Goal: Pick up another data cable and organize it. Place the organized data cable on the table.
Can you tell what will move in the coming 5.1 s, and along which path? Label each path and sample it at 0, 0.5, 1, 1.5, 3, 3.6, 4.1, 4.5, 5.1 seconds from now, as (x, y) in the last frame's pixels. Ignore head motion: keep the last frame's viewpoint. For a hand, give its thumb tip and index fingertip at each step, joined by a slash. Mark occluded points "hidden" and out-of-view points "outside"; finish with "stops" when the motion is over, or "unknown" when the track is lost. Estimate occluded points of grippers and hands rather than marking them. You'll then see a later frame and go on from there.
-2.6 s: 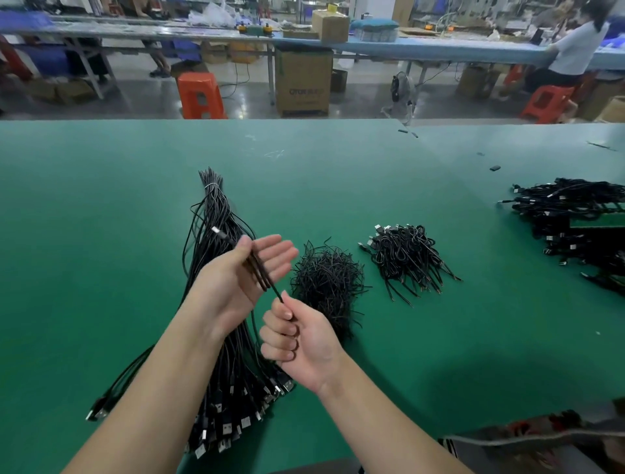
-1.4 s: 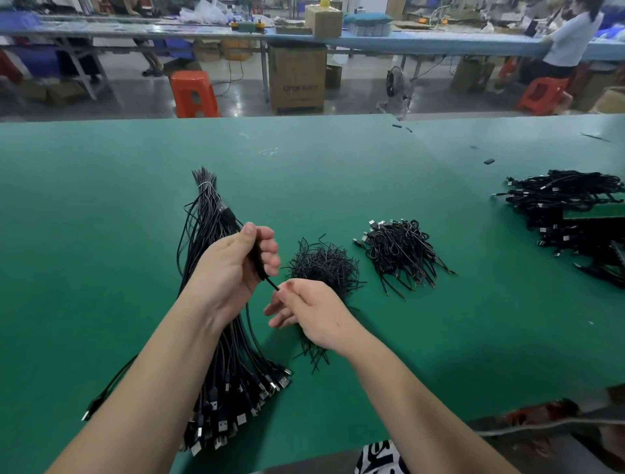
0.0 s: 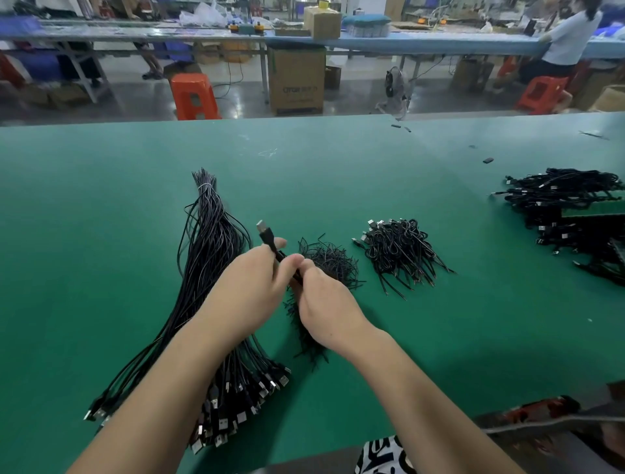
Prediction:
black USB data cable: (294, 273) (291, 271) (316, 260) (322, 262) (320, 265) (294, 278) (305, 271) (308, 292) (296, 284)
black twist tie: hidden hidden hidden hidden (277, 340) (286, 279) (297, 277) stops
left hand: (298, 251)/(284, 268) (292, 254)/(289, 266) (293, 316)/(288, 314) (300, 349)/(293, 351) (270, 337)/(274, 333) (288, 280)/(292, 292) (293, 284)/(296, 282) (282, 278)/(301, 280) (287, 274)/(294, 280)
right hand: (296, 280)/(293, 268) (285, 278)/(278, 287) (318, 265)/(312, 282) (324, 267)/(317, 284) (321, 272)/(315, 290) (296, 281)/(286, 298) (303, 274)/(303, 293) (303, 282)/(302, 296) (291, 287)/(307, 303)

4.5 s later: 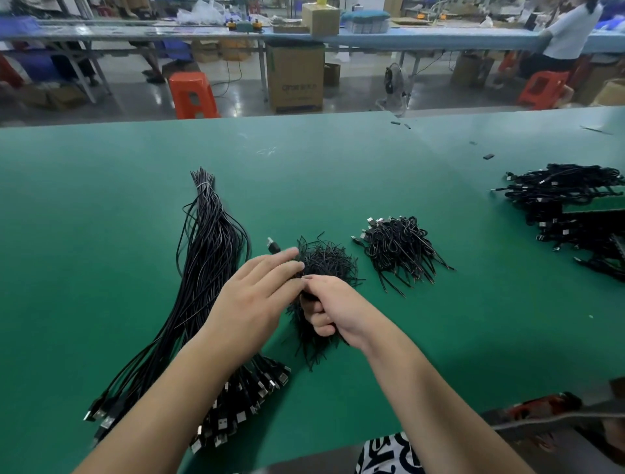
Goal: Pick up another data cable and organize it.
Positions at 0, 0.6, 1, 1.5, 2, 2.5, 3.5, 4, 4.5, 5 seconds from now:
black USB data cable: (306, 291) (294, 284) (287, 295) (289, 293) (292, 294) (301, 292) (306, 290) (308, 293) (310, 276) (314, 287)
black twist tie: (294, 278) (292, 280) (288, 291) (291, 289) hidden hidden (301, 278) (301, 282) (290, 270) (301, 274)
left hand: (279, 278)/(299, 280) (285, 273)/(292, 279) (284, 286)/(286, 294) (289, 284)/(282, 293) (288, 276)/(289, 293) (289, 281)/(289, 283) (296, 276)/(296, 275) (297, 279)/(296, 278) (294, 275)/(291, 283) (291, 280)/(294, 283)
right hand: (301, 281)/(300, 296) (289, 286)/(305, 303) (284, 299)/(294, 301) (287, 297)/(298, 300) (291, 296)/(296, 294) (294, 300)/(293, 305) (296, 280)/(287, 280) (301, 285)/(291, 284) (302, 282)/(294, 267) (305, 271)/(299, 273)

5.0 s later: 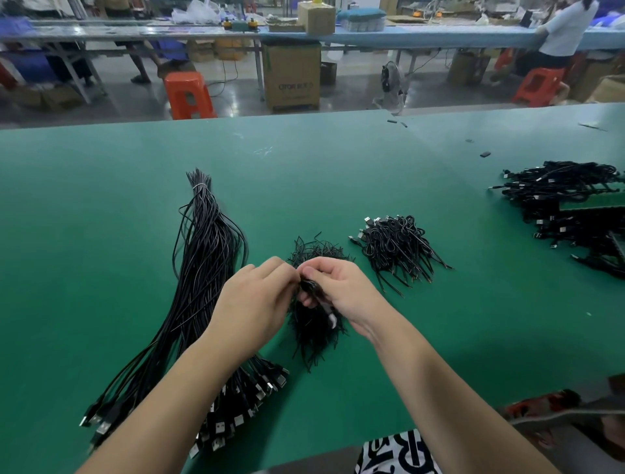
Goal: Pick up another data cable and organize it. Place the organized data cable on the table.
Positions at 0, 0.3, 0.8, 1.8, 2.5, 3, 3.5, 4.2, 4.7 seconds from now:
black USB data cable: (311, 288) (299, 279) (304, 284) (301, 284) (301, 294) (298, 286) (306, 286) (394, 219) (392, 231)
left hand: (287, 281)/(291, 284) (288, 275)/(285, 283) (287, 278)/(289, 281) (284, 281)/(285, 286) (275, 288)/(286, 287) (290, 285)/(279, 279) (293, 287)/(277, 279) (240, 295)/(229, 275) (226, 291)/(226, 279)
right hand: (302, 272)/(295, 274) (295, 281)/(293, 272) (296, 275)/(291, 267) (298, 280)/(283, 270) (294, 272)/(286, 296) (295, 279)/(282, 282) (300, 294)/(301, 289) (391, 221)/(407, 220) (396, 221)/(406, 223)

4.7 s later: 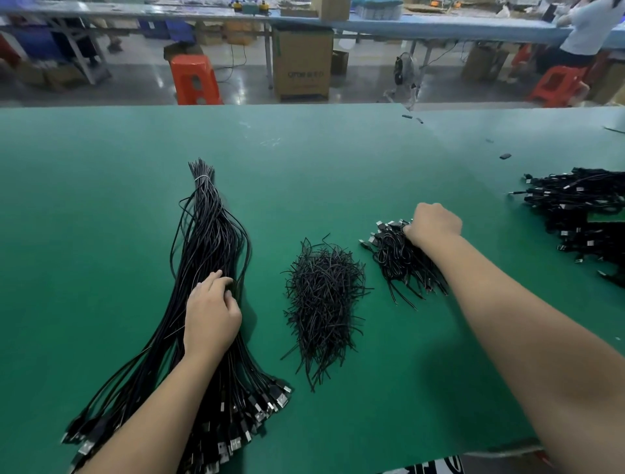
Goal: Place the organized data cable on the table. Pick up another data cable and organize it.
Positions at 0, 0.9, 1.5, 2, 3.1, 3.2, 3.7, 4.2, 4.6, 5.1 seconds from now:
black USB data cable: hidden (224, 339) (245, 287) (248, 327) (279, 304) (279, 304) (288, 294) (262, 289) (256, 323) (231, 256)
left hand: (226, 295)/(226, 282) (203, 294)/(218, 279) (224, 295)/(223, 265) (249, 286)/(247, 261) (276, 254)/(314, 271) (271, 251)/(313, 268) (266, 265)/(284, 319) (239, 234)/(274, 246) (282, 302)/(287, 340) (205, 219)/(242, 217)
right hand: (413, 227)/(424, 230) (222, 359)/(226, 337) (250, 287)/(239, 292) (278, 290)/(258, 330) (262, 283)/(255, 325) (271, 274)/(269, 316) (289, 281)/(303, 309) (267, 296)/(274, 326) (285, 305)/(299, 330) (275, 293)/(286, 319)

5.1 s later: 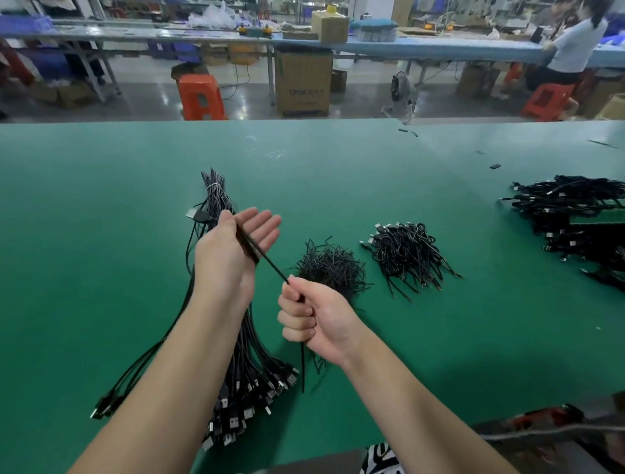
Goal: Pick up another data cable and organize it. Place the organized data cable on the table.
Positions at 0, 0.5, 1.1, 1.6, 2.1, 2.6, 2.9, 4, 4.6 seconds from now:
black USB data cable: (250, 245) (294, 275) (276, 235) (308, 266) (307, 261) (306, 273) (317, 268) (341, 265) (320, 275)
black twist tie: hidden hidden hidden hidden hidden hidden hidden (284, 292) (301, 267)
left hand: (227, 214)/(259, 213) (298, 280)/(302, 302) (277, 198)/(294, 204) (318, 242)/(338, 258) (320, 245)/(294, 267) (311, 259)/(302, 271) (326, 255)/(313, 262) (279, 289)/(282, 294) (299, 267)/(302, 274)
right hand: (287, 277)/(298, 297) (317, 254)/(321, 271) (301, 259)/(300, 280) (296, 287)/(299, 272) (321, 274)/(313, 265) (304, 281)/(299, 291) (321, 274)/(311, 288) (339, 270)/(343, 292) (320, 281)/(325, 298)

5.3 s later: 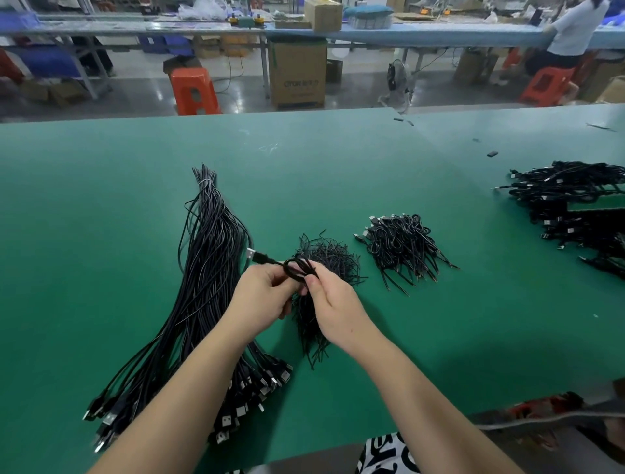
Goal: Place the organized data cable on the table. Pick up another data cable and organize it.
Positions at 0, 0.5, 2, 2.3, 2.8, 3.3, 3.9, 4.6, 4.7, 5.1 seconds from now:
black USB data cable: (307, 273) (319, 263) (309, 277) (304, 281) (314, 280) (317, 278) (313, 262) (309, 269) (308, 265) (312, 283)
black twist tie: (298, 281) (311, 275) (309, 273) (304, 278) (306, 274) (308, 271) (299, 263) (295, 262) (297, 263) (301, 268)
left hand: (299, 278)/(304, 292) (308, 271)/(311, 280) (306, 261)/(304, 271) (301, 272)/(302, 272) (289, 275)/(290, 272) (298, 275)/(298, 270) (300, 265)/(298, 270) (293, 264)/(294, 271) (293, 263)/(292, 271) (286, 278)/(289, 278)
right hand: (310, 275)/(292, 267) (315, 266)/(303, 279) (306, 282)/(308, 282) (305, 286)/(309, 286) (305, 268)/(298, 280) (309, 263)/(300, 272) (305, 267)/(300, 271) (305, 281)/(298, 266) (304, 271)/(300, 266) (301, 264)/(297, 275)

